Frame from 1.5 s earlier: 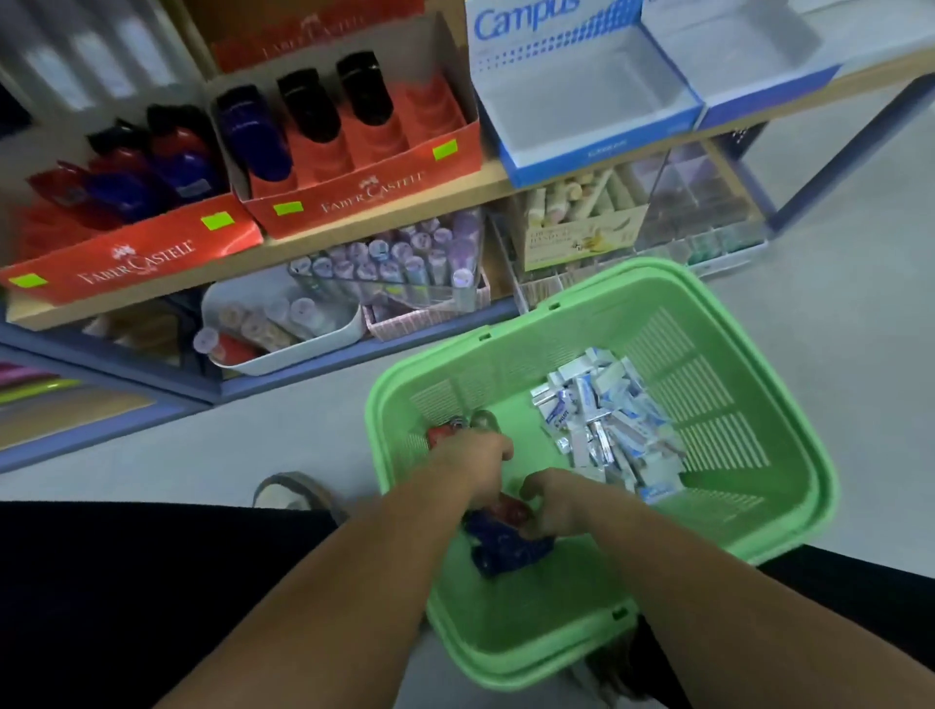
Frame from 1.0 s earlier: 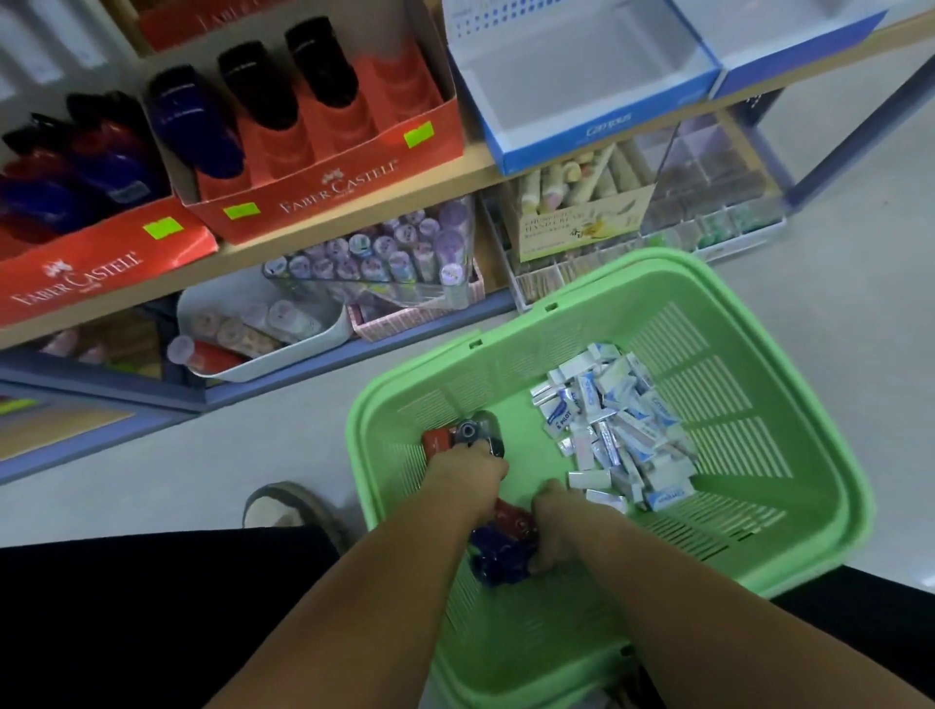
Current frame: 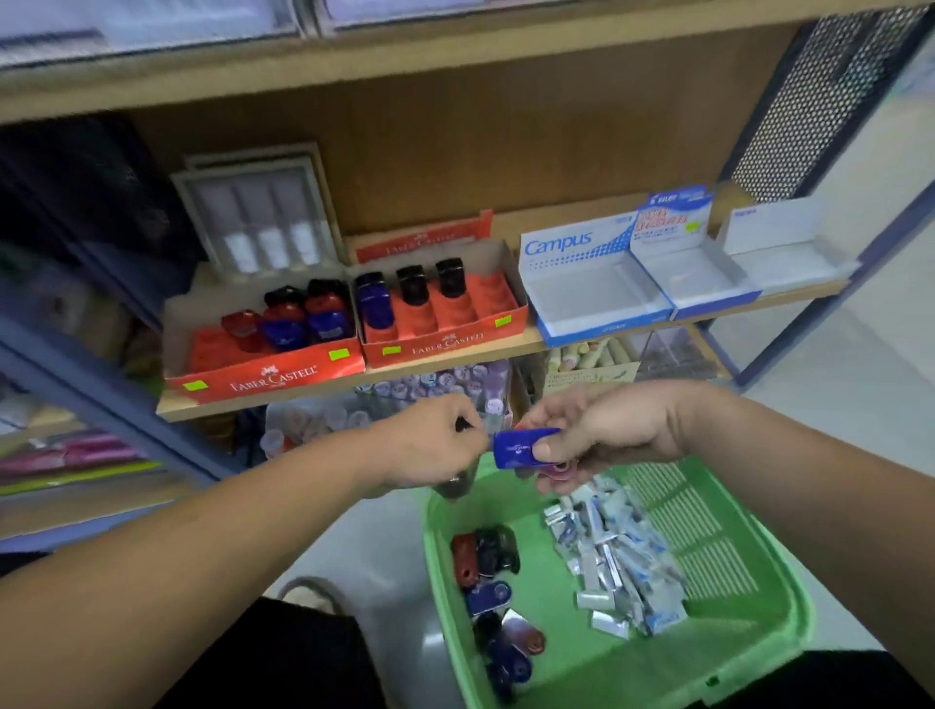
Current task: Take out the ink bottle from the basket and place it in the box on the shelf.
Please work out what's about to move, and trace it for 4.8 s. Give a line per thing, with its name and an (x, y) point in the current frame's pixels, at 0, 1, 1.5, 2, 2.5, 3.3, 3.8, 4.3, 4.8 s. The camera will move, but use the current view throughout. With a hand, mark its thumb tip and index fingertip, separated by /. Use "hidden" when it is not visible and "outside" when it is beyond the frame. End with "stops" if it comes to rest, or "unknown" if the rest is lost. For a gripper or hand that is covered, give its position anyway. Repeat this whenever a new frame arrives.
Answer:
blue ink bottle: (522, 447) (389, 265) (413, 293) hidden hidden hidden hidden hidden hidden
red ink bottle: (557, 468) (479, 294) (483, 267) (418, 299) (388, 318) (378, 269) (393, 282) (384, 307) (385, 307)
black ink bottle: (459, 465) hidden hidden (313, 291) (243, 299) (199, 304) (201, 271) (201, 324) (196, 277)
left hand: (489, 433)/(484, 442) (387, 262)/(381, 245) (411, 292)/(411, 273) (342, 311)/(327, 238) (266, 328)/(263, 296) (232, 320)/(204, 290) (206, 278)/(200, 241) (211, 327)/(204, 306) (202, 286)/(187, 260)
right hand: (536, 462)/(521, 453) (468, 284)/(467, 280) (480, 258)/(494, 253) (421, 296)/(427, 275) (387, 308)/(376, 285) (374, 303)/(372, 260) (374, 282)/(382, 271) (373, 311)/(378, 285) (383, 312)/(378, 283)

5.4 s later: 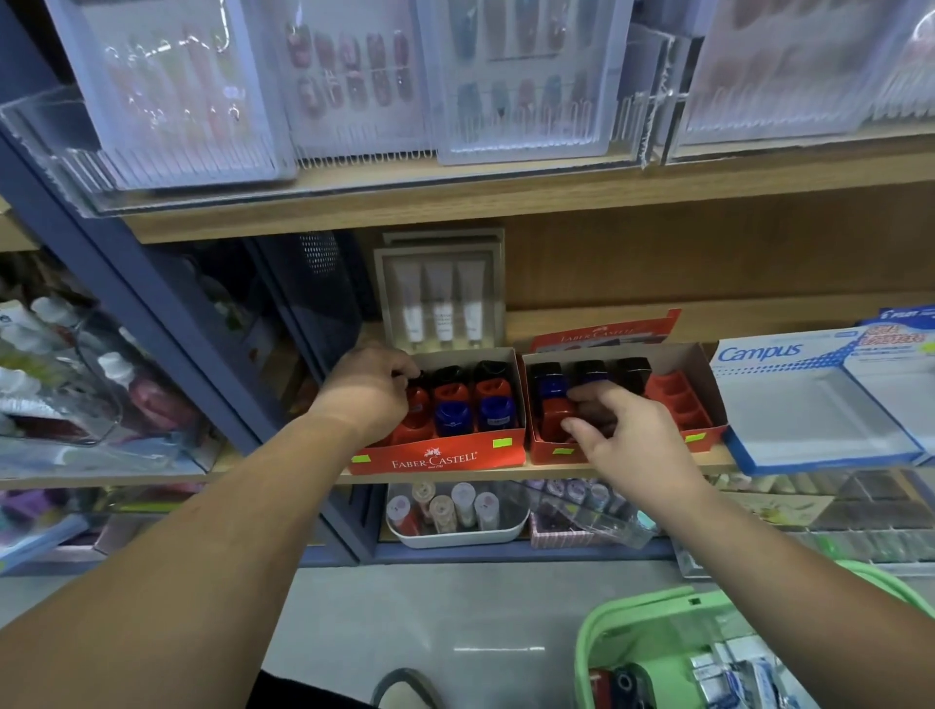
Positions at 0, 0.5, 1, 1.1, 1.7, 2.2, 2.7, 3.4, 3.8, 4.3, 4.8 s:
red ink bottle: hidden outside outside outside outside outside outside (705, 471) (616, 398) (603, 412) (603, 409)
black ink bottle: hidden hidden hidden hidden hidden hidden (702, 703) (608, 495) (540, 428) (558, 433) (575, 439)
black ink bottle with white label: hidden (633, 693) (633, 693) (633, 693) hidden hidden outside (623, 509) (558, 439) (546, 428) (534, 418)
left hand: (394, 373)/(414, 368) (620, 494)/(625, 487) outside outside outside outside outside (696, 553)/(648, 527) (609, 480)/(577, 430) (589, 471)/(563, 426) (594, 491)/(563, 418)
right hand: (564, 422)/(566, 393) (656, 525)/(657, 508) outside outside outside outside outside (701, 487)/(693, 451) (618, 391)/(635, 368) (606, 425)/(602, 398) (591, 454)/(587, 435)

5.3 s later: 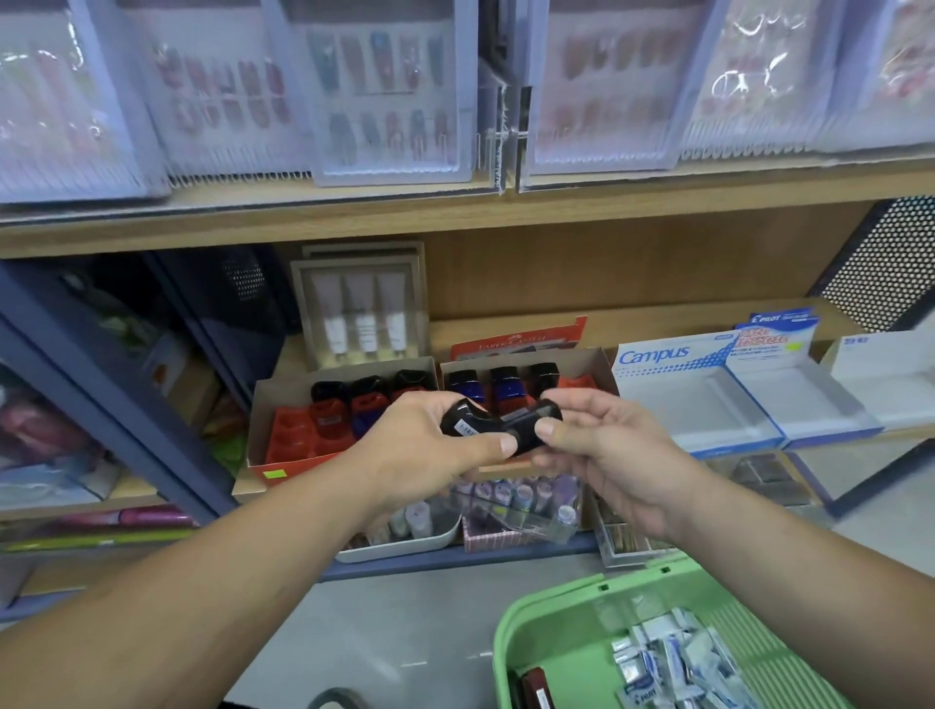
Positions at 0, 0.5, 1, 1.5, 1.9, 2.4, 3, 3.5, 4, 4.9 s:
black ink bottle: (529, 424) (590, 368) (583, 374) stops
black ink bottle with white label: (467, 421) (515, 413) (518, 414) (472, 426) (366, 409) (300, 371) (292, 401) (295, 409) stops
left hand: (509, 442)/(490, 444) (537, 436)/(528, 404) (535, 441)/(528, 410) (484, 457)/(477, 428) (383, 429)/(368, 397) (308, 384)/(304, 358) (284, 407)/(296, 380) (282, 406)/(277, 410) (421, 434)/(424, 413) outside
right hand: (540, 430)/(540, 405) (601, 367)/(603, 344) (593, 369)/(577, 351) (522, 433)/(533, 396) (505, 430)/(519, 391) (390, 430)/(397, 397) (412, 432)/(412, 409) (398, 431)/(404, 394) (474, 513)/(477, 482) outside

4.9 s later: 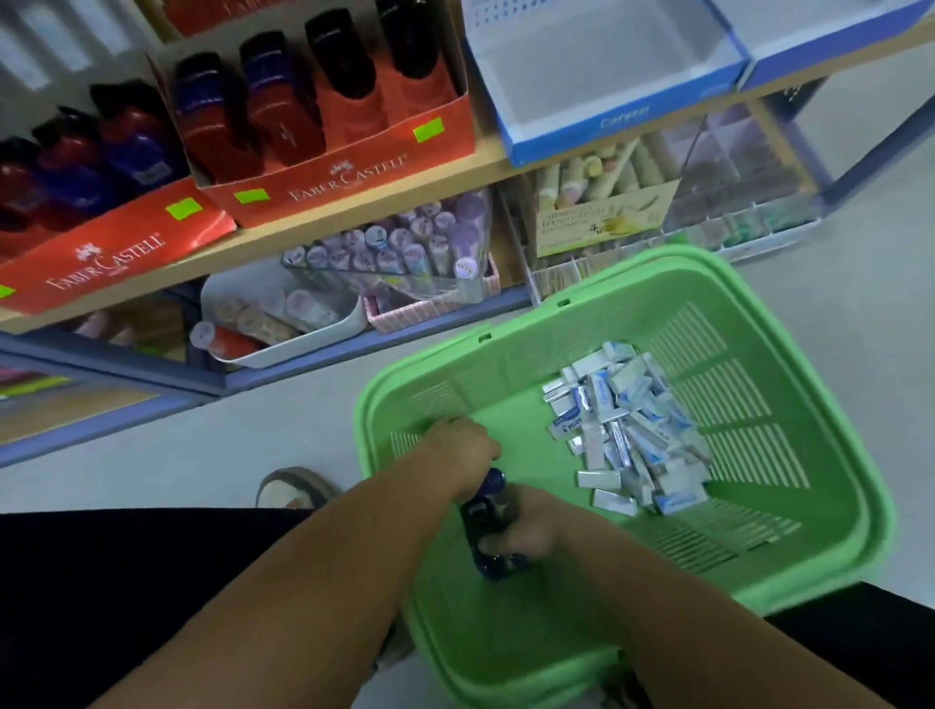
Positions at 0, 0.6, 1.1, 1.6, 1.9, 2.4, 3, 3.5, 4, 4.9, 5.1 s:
blue ink bottle: (497, 558) (494, 557) (510, 534) (582, 474) (587, 457) (530, 310) (380, 142) (378, 43) (374, 73) (329, 46) (332, 58)
translucent blue ink bottle: hidden hidden hidden (549, 492) (554, 481) (479, 330) (244, 96) (203, 120) (207, 143) (123, 73) (158, 79)
blue ink bottle: (489, 482) (489, 482) hidden hidden hidden (442, 377) (211, 192) (234, 201) (237, 216) (169, 173) (199, 177)
red ink bottle: hidden hidden (494, 497) (518, 489) (529, 449) (380, 298) outside (69, 105) (104, 126) (31, 96) (65, 101)
left hand: (474, 477)/(483, 462) (475, 481)/(498, 454) (474, 508)/(479, 482) (504, 508)/(500, 475) (521, 470)/(506, 455) (434, 340)/(413, 353) (131, 121)/(180, 143) (166, 133)/(205, 168) (186, 157)/(211, 193) (157, 128)/(118, 68) (162, 132)/(174, 118)
right hand: (489, 562)/(485, 520) (491, 576)/(483, 544) (513, 544)/(513, 535) (562, 482)/(567, 477) (567, 463)/(568, 457) (492, 323)/(487, 323) (304, 112)/(326, 112) (349, 145)/(346, 63) (356, 78)/(379, 63) (359, 51)/(319, 3) (354, 52)/(313, 21)

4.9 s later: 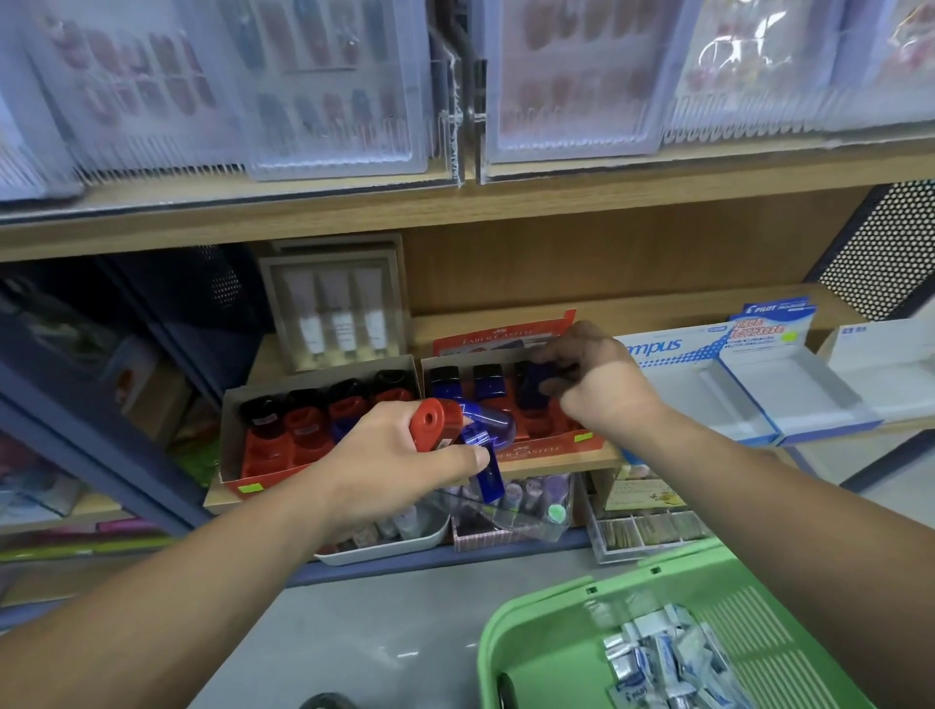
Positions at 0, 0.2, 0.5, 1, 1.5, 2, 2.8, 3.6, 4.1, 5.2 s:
blue ink bottle: (535, 383) (534, 389) (534, 390) (536, 376) (528, 401) (536, 385) hidden (536, 388) stops
translucent blue ink bottle: (489, 424) (494, 422) (495, 421) (499, 423) (512, 425) (508, 418) (569, 382) (582, 376) (582, 375) (479, 401)
blue ink bottle: (485, 471) (490, 470) (492, 467) (496, 471) (512, 473) (503, 459) (533, 431) (536, 412) (535, 416) (426, 473)
red ink bottle: (435, 424) (439, 422) (442, 421) (449, 424) (470, 427) (460, 414) (485, 395) (492, 381) (491, 384) (369, 418)
left hand: (493, 450)/(493, 424) (490, 450)/(491, 439) (497, 449)/(493, 437) (503, 451)/(502, 428) (514, 458)/(521, 431) (511, 442)/(506, 431) (541, 417)/(525, 413) (543, 394)/(526, 391) (540, 398)/(523, 400) (431, 437)/(408, 432)
right hand: (550, 388)/(532, 360) (547, 387)/(523, 365) (552, 392)/(534, 361) (556, 391)/(559, 365) (533, 408)/(534, 387) (546, 399)/(547, 369) (576, 375)/(555, 344) (593, 383)/(594, 375) (601, 382)/(597, 377) (493, 394)/(486, 368)

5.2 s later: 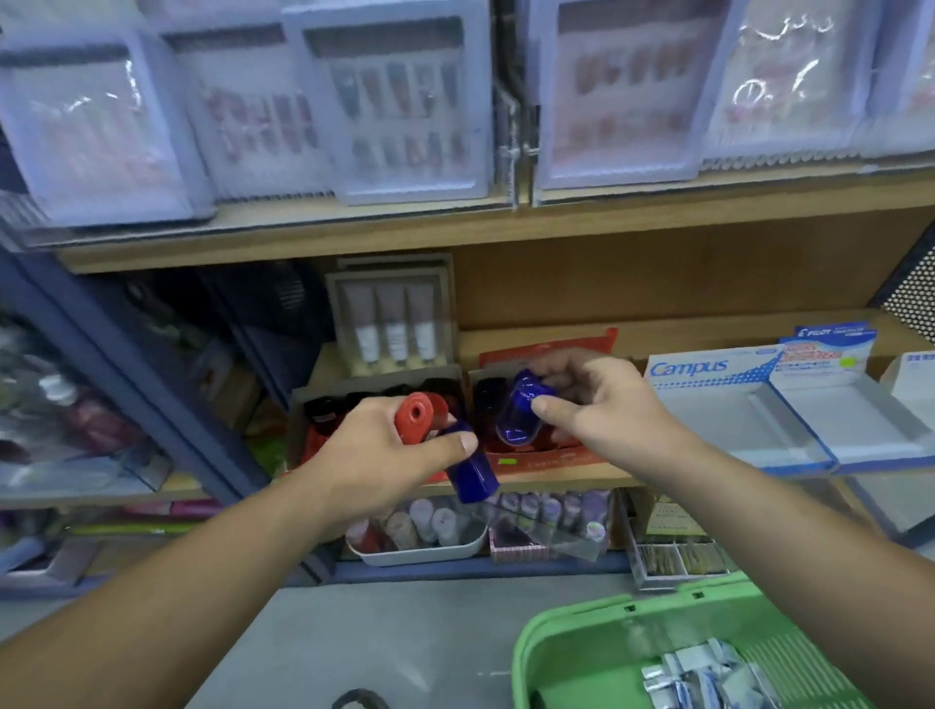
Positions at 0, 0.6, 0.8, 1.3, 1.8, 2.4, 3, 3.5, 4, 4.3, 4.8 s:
translucent blue ink bottle: (520, 408) (350, 398) (347, 426) (338, 442) hidden hidden hidden hidden (371, 436) stops
blue ink bottle: (469, 471) (273, 482) (279, 478) (281, 459) (369, 460) (611, 407) (624, 390) stops
red ink bottle: (419, 417) (215, 454) (220, 451) (209, 440) (270, 425) (448, 412) (471, 388) (466, 368) (580, 391) (592, 392) (597, 409)
red ink bottle: hidden hidden hidden hidden (283, 490) (465, 443) (523, 404) (518, 392) hidden hidden hidden
left hand: (474, 437)/(453, 433) (269, 476)/(256, 466) (275, 474)/(263, 459) (270, 451)/(265, 434) (323, 416)/(318, 455) (495, 444)/(481, 445) (519, 427)/(513, 399) (512, 394)/(494, 363) (599, 409)/(589, 372) (598, 405)/(591, 370) (590, 418)/(599, 414)
right hand: (534, 402)/(528, 377) (380, 393)/(379, 373) (373, 417)/(368, 407) (357, 434)/(344, 423) (359, 478)/(354, 451) (596, 416)/(600, 398) (642, 398)/(625, 367) (626, 402)/(614, 383) (657, 412)/(651, 390) (658, 415)/(649, 403) (642, 411)/(640, 391)

